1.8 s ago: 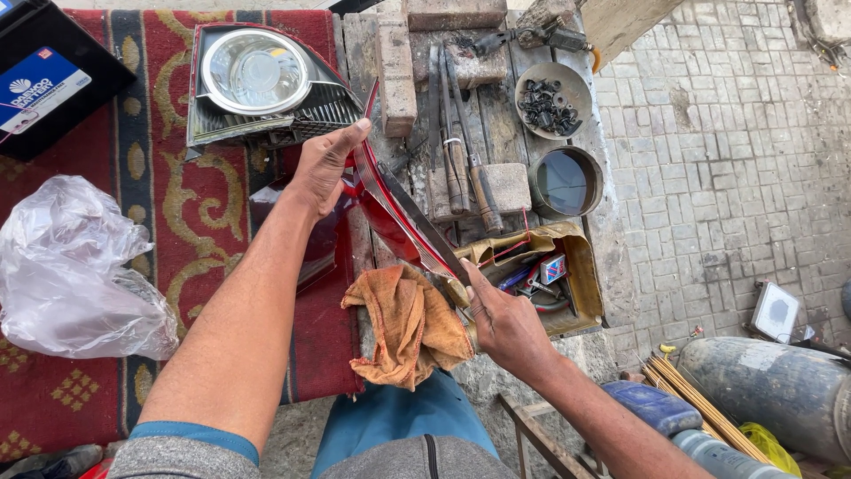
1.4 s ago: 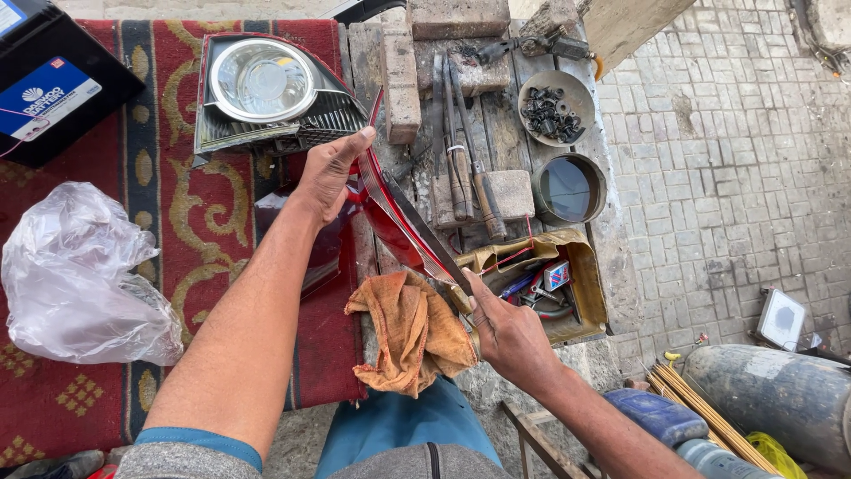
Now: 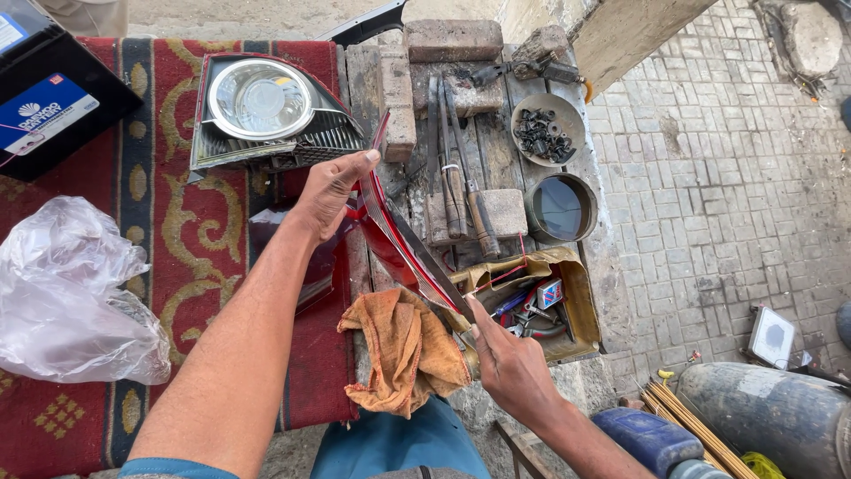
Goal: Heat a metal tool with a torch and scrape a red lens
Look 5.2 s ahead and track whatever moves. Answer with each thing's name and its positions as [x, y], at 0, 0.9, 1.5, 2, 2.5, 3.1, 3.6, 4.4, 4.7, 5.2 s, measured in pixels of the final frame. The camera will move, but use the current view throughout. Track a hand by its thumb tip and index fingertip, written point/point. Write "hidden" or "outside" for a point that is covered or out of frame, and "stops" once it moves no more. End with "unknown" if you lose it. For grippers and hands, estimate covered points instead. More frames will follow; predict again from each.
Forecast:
red curved tail-light lens: [384, 236] [392, 212] [400, 218] [402, 220] [391, 220] [380, 221] [386, 222] stops
flat metal blade: [429, 259] [481, 123] [480, 130] [480, 130] [480, 130] [483, 136] stops
left hand: [375, 159]/[381, 158] [386, 140]/[373, 134] [413, 154]/[393, 140] [417, 158]/[399, 139] [391, 154]/[376, 142] [381, 156]/[364, 139] [390, 159]/[373, 140] [402, 156]/[381, 137] [396, 151]/[375, 135] [392, 154]/[373, 138]
right hand: [475, 335]/[472, 293] [490, 166]/[503, 148] [406, 184]/[403, 171] [421, 190]/[423, 185] [459, 215]/[453, 207] [512, 202]/[512, 201] [504, 209]/[505, 205] stops

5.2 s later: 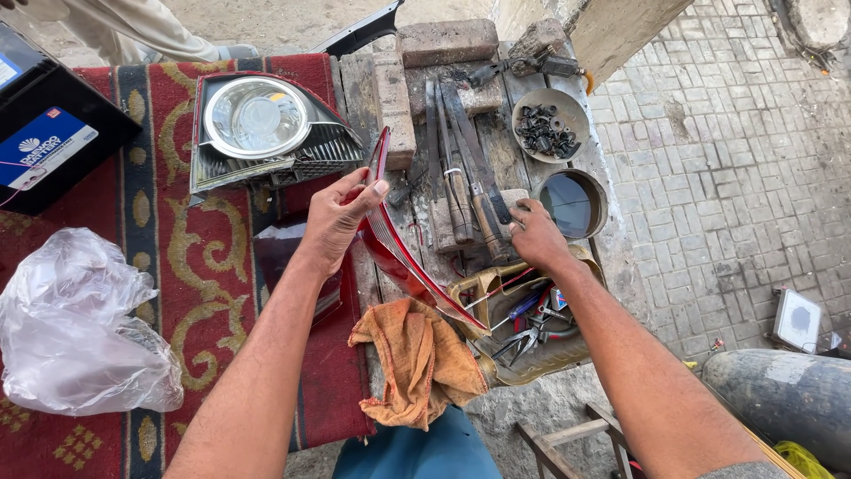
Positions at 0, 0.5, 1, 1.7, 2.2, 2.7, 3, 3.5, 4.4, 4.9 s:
red curved tail-light lens: [386, 245] [387, 244] [392, 245] [383, 246] [381, 245] [381, 239] [379, 239] [382, 239] [372, 247] [368, 249]
flat metal blade: [479, 154] [479, 153] [482, 153] [480, 154] [479, 151] [478, 149] [474, 139] [486, 132] [378, 220] [368, 232]
left hand: [389, 184]/[369, 166] [388, 183]/[370, 166] [388, 184]/[371, 167] [379, 182]/[364, 170] [379, 180]/[363, 166] [373, 176]/[356, 159] [374, 179]/[357, 158] [373, 185]/[353, 161] [367, 197]/[343, 174] [365, 203]/[341, 178]
right hand: [511, 226]/[509, 212] [512, 228]/[508, 212] [514, 229]/[509, 215] [511, 231]/[507, 216] [512, 230]/[509, 214] [506, 204]/[511, 195] [486, 182]/[489, 182] [503, 169]/[502, 167] [417, 279]/[411, 232] [415, 287]/[405, 241]

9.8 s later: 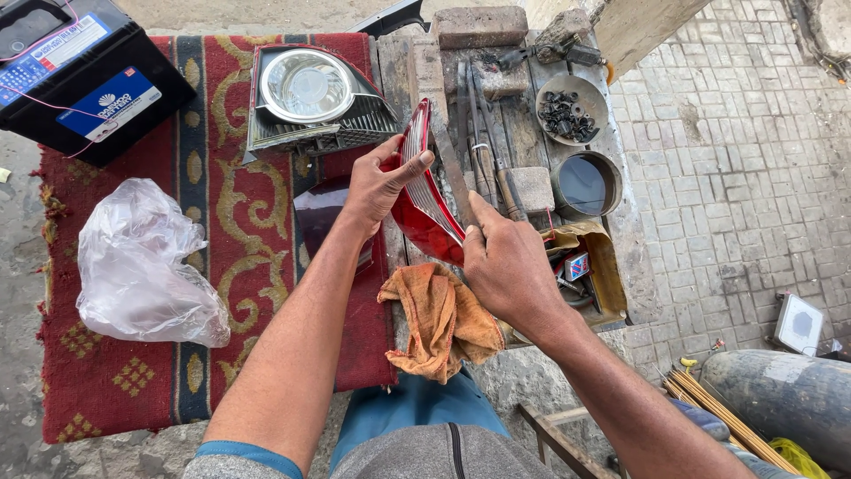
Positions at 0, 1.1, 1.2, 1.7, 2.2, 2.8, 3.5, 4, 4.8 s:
red curved tail-light lens: [423, 200] [422, 200] [423, 200] [422, 197] [419, 206] [417, 206] [401, 207] [396, 209] [390, 209]
flat metal blade: [453, 169] [452, 174] [453, 174] [452, 178] [517, 123] [506, 117] [499, 131] stops
left hand: [433, 156]/[402, 135] [438, 155]/[406, 134] [437, 155]/[405, 134] [434, 153]/[404, 134] [424, 149]/[398, 131] [422, 154]/[396, 130] [397, 148]/[379, 135] [380, 145]/[378, 142] [383, 148]/[372, 137]
right hand: [471, 231]/[466, 196] [471, 238]/[467, 199] [471, 239]/[466, 201] [469, 247]/[463, 207] [526, 170]/[522, 143] [516, 159]/[523, 136] [461, 251]/[463, 246] [459, 259]/[456, 257] [464, 265]/[458, 261]

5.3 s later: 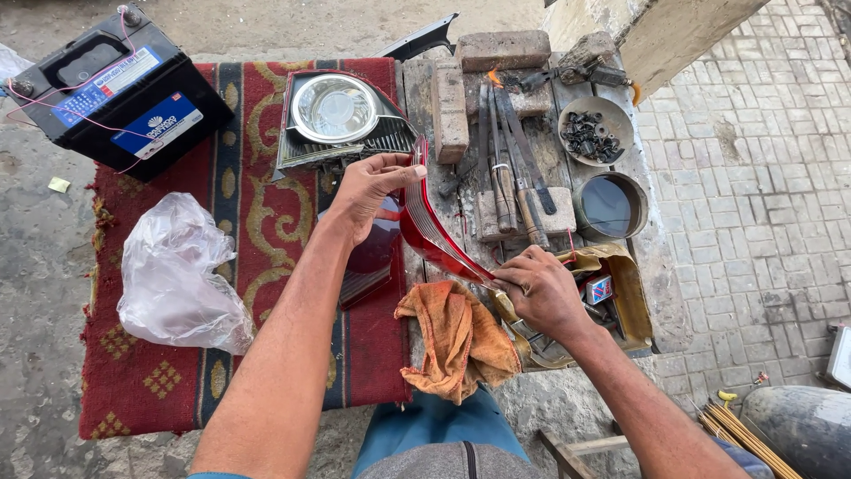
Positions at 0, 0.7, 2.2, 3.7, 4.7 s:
flat metal blade: [528, 152] [528, 152] [525, 138] [502, 147] [441, 238]
left hand: [426, 171]/[414, 160] [427, 174]/[410, 162] [433, 183]/[412, 164] [405, 188]/[382, 167] [405, 193]/[387, 163]
right hand: [499, 284]/[491, 281] [496, 281]/[496, 276] [533, 184]/[542, 173] [514, 224]/[501, 210] [491, 314]/[467, 263]

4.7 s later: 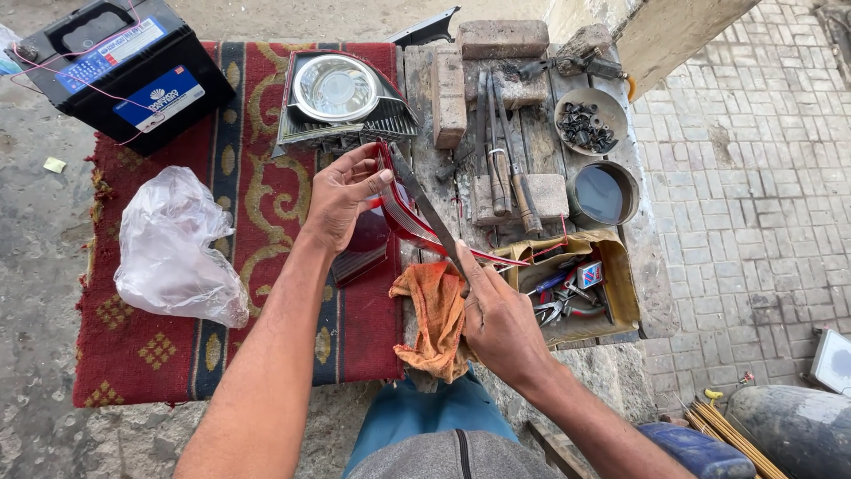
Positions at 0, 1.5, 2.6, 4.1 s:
right hand: [477, 292]/[455, 241] [466, 297]/[451, 244] [461, 305]/[448, 252] [457, 308]/[452, 254]

